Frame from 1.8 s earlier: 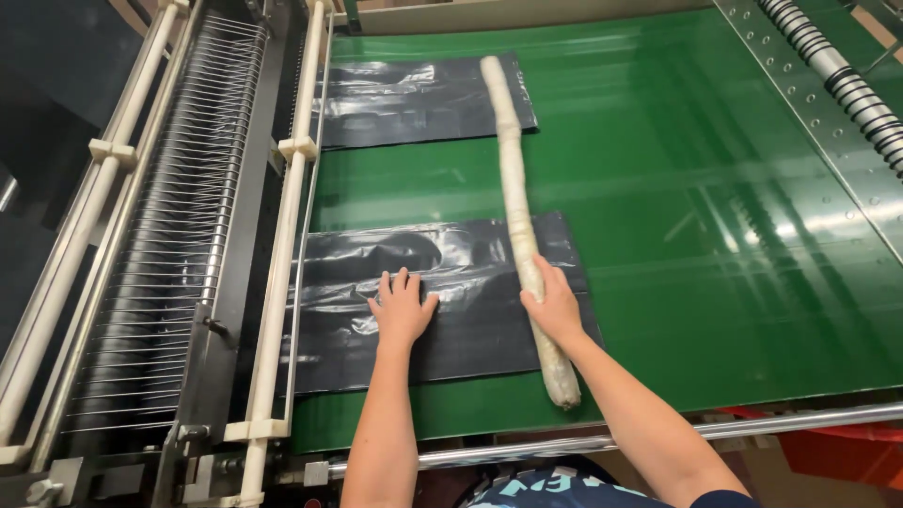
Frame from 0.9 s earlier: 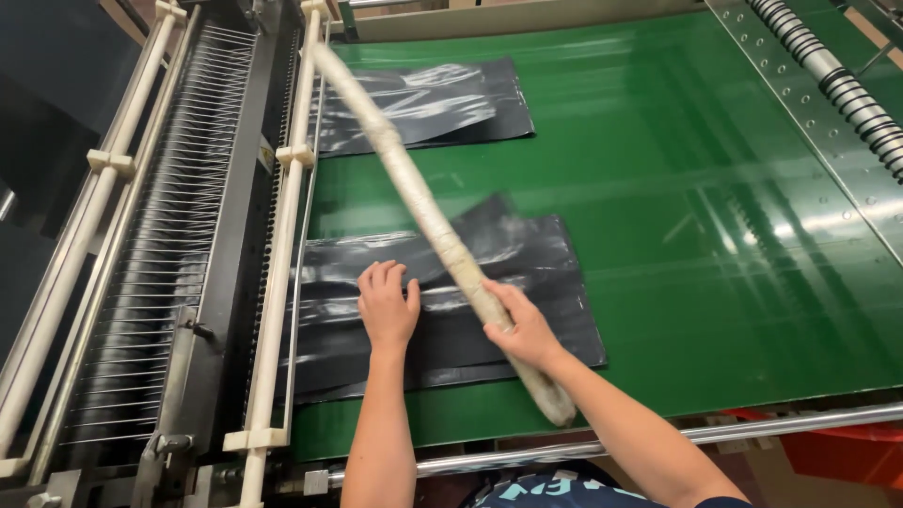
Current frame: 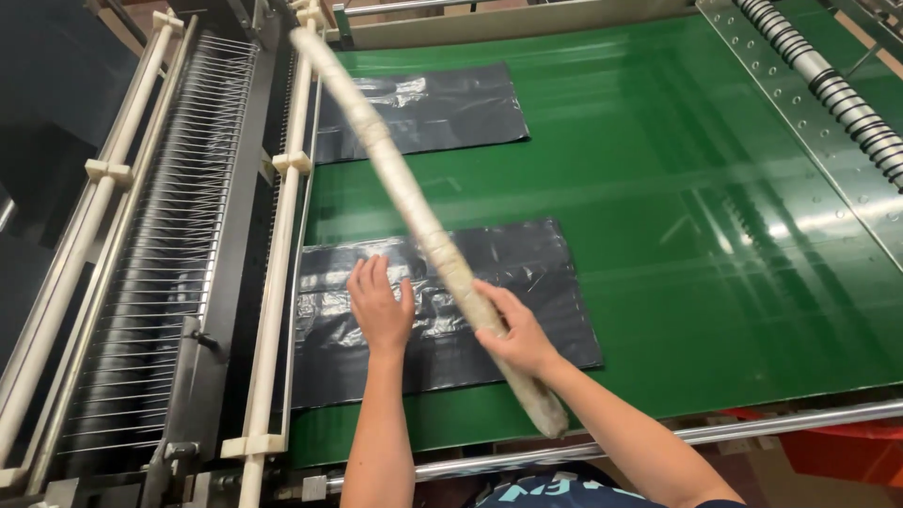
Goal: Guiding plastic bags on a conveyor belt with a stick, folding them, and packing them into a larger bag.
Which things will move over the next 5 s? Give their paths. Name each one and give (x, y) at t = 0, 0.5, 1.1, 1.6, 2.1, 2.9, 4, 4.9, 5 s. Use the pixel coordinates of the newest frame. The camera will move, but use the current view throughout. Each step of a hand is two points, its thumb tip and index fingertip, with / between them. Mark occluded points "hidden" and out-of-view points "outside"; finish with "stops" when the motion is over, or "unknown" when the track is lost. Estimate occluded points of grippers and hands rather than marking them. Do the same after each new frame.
long white plastic-wrapped stick: (426, 230) (502, 232) (458, 219) (464, 233) (505, 228) (498, 233) (473, 237) (397, 238) (416, 240)
left hand: (405, 284)/(386, 260) (427, 304)/(410, 279) (410, 285)/(388, 259) (416, 298)/(398, 272) (420, 297)/(404, 273) (426, 306)/(408, 280) (427, 304)/(409, 276) (397, 286)/(375, 261) (403, 289)/(382, 263)
right hand: (476, 336)/(475, 284) (519, 305)/(524, 263) (488, 321)/(493, 270) (490, 317)/(492, 271) (514, 301)/(522, 258) (510, 306)/(516, 264) (498, 312)/(500, 271) (460, 349)/(456, 298) (470, 340)/(467, 291)

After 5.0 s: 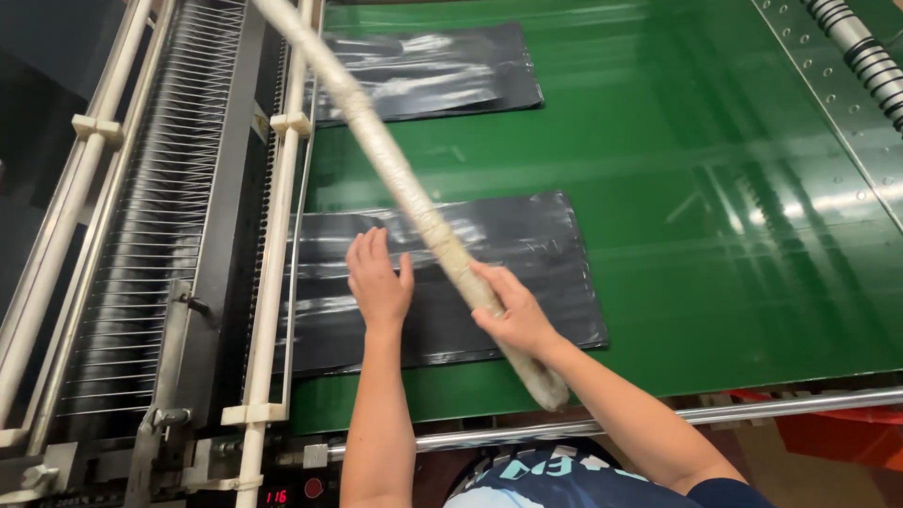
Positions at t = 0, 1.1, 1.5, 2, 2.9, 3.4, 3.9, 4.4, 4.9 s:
long white plastic-wrapped stick: (420, 210) (403, 207) (529, 208) (461, 200) (526, 207) (399, 197) (525, 203) (451, 195) (482, 203)
left hand: (406, 261)/(385, 234) (404, 255)/(376, 227) (436, 286)/(417, 258) (416, 258)/(395, 232) (437, 283)/(414, 257) (405, 256)/(379, 228) (427, 270)/(416, 252) (419, 262)/(396, 233) (424, 274)/(402, 246)
right hand: (474, 315)/(473, 265) (465, 321)/(465, 269) (531, 279)/(543, 236) (490, 302)/(496, 251) (529, 281)/(540, 239) (472, 323)/(469, 273) (532, 282)/(543, 237) (487, 309)/(490, 258) (505, 294)/(511, 248)

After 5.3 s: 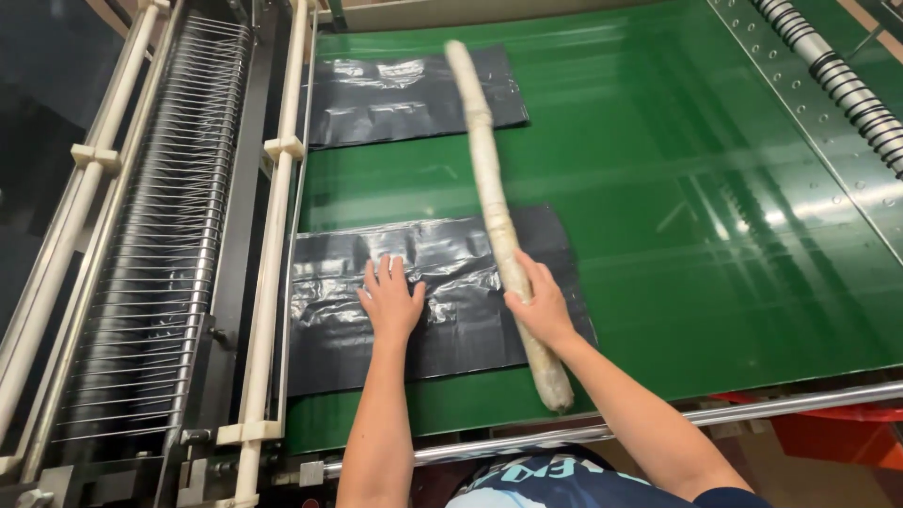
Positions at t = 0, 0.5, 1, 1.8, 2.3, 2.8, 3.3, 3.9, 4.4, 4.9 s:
long white plastic-wrapped stick: (498, 220) (400, 212) (517, 219) (422, 226) (506, 224) (389, 214) (525, 220) (400, 216) (504, 218) (449, 208)
left hand: (421, 288)/(398, 263) (402, 272)/(379, 247) (431, 298)/(415, 272) (404, 278)/(380, 250) (427, 301)/(405, 276) (403, 275)/(376, 250) (428, 297)/(407, 271) (393, 272)/(366, 247) (422, 297)/(402, 270) (414, 282)/(388, 251)
right hand: (505, 298)/(515, 253) (461, 330)/(459, 281) (522, 293)/(532, 250) (474, 327)/(471, 279) (515, 301)/(523, 256) (462, 340)/(460, 291) (532, 294)/(539, 254) (472, 338)/(468, 292) (519, 297)/(526, 254) (487, 318)/(489, 271)

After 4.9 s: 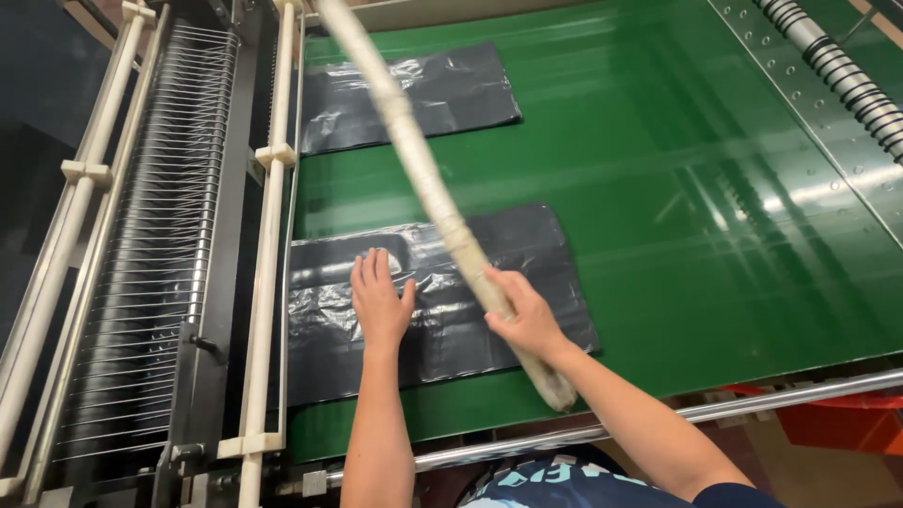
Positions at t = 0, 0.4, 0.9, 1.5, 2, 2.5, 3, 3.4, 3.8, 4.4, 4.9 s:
long white plastic-wrapped stick: (442, 209) (409, 226) (498, 217) (391, 228) (508, 219) (394, 222) (492, 218) (480, 212) (383, 225) (505, 222) (383, 217)
left hand: (410, 284)/(383, 254) (408, 284)/(380, 254) (430, 298)/(407, 269) (402, 279)/(374, 250) (425, 297)/(402, 273) (401, 274)/(373, 249) (424, 296)/(403, 269) (419, 286)/(396, 260) (401, 275)/(372, 250) (427, 299)/(404, 275) (392, 273)/(364, 251)
right hand: (485, 318)/(485, 271) (478, 329)/(471, 285) (513, 297)/(518, 254) (471, 340)/(464, 298) (519, 295)/(526, 254) (466, 340)/(463, 294) (512, 297)/(515, 256) (501, 306)/(506, 262) (463, 345)/(457, 300) (514, 298)/(521, 256) (471, 340)/(463, 297)

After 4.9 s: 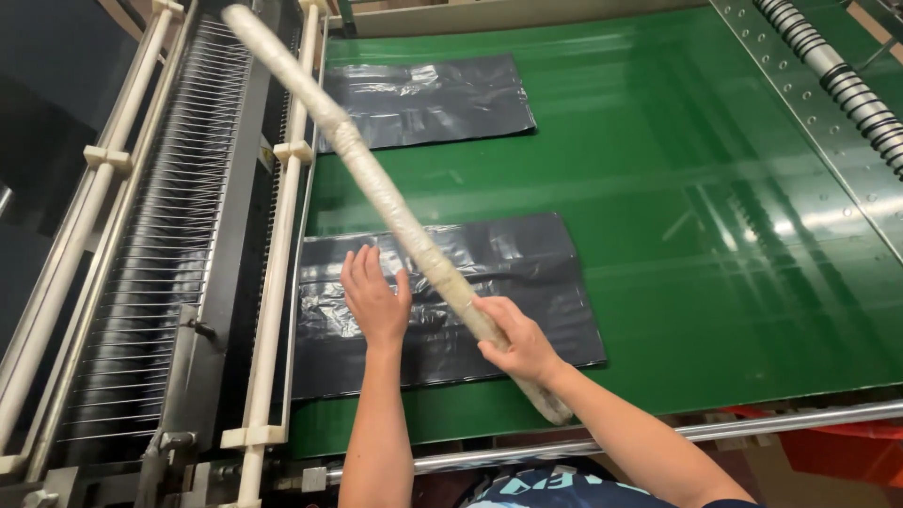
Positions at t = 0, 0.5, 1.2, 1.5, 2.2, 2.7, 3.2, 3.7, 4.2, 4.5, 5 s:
long white plastic-wrapped stick: (398, 217) (495, 234) (389, 211) (431, 220) (465, 216) (438, 237) (502, 230) (396, 224) (530, 230) (474, 215) (444, 222)
left hand: (402, 274)/(377, 250) (432, 297)/(410, 268) (399, 270)/(372, 247) (412, 282)/(390, 257) (412, 281)/(391, 258) (417, 290)/(399, 266) (429, 290)/(409, 267) (401, 276)/(386, 259) (440, 304)/(421, 280) (419, 282)/(399, 258) (417, 283)/(396, 258)
right hand: (477, 345)/(472, 301) (512, 311)/(517, 269) (475, 351)/(472, 307) (488, 330)/(488, 285) (491, 323)/(496, 276) (484, 332)/(483, 286) (508, 309)/(519, 266) (464, 345)/(464, 297) (531, 301)/(541, 262) (497, 318)/(504, 271) (489, 326)/(490, 280)

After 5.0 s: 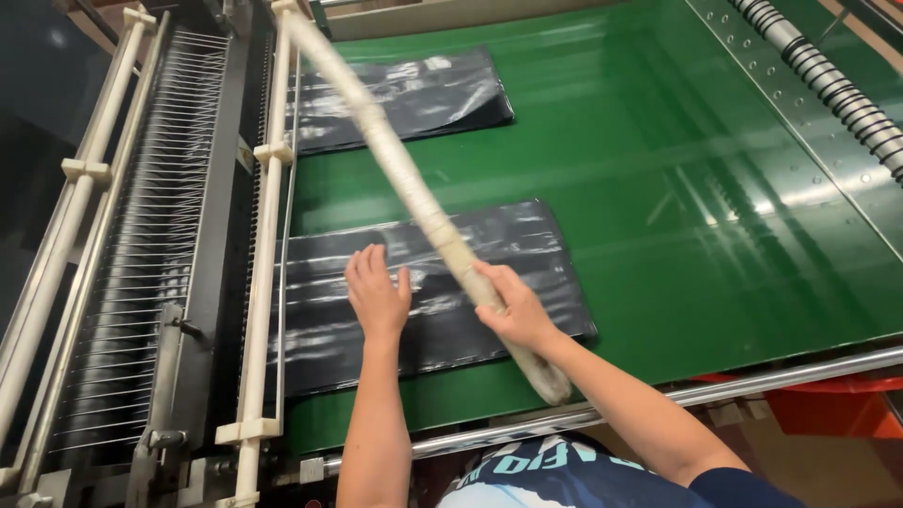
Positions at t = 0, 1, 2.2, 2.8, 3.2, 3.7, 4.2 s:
long white plastic-wrapped stick: (425, 210) (370, 208) (366, 216) (472, 151) (596, 208) (664, 185) (696, 175)
left hand: (404, 274)/(381, 250) (397, 269)/(369, 242) (396, 269)/(366, 242) (531, 223)/(504, 209) (641, 207)/(602, 203) (710, 196)/(679, 182) (720, 192)/(690, 184)
right hand: (476, 310)/(474, 265) (465, 333)/(458, 288) (468, 337)/(460, 296) (731, 358)/(732, 362) outside outside outside

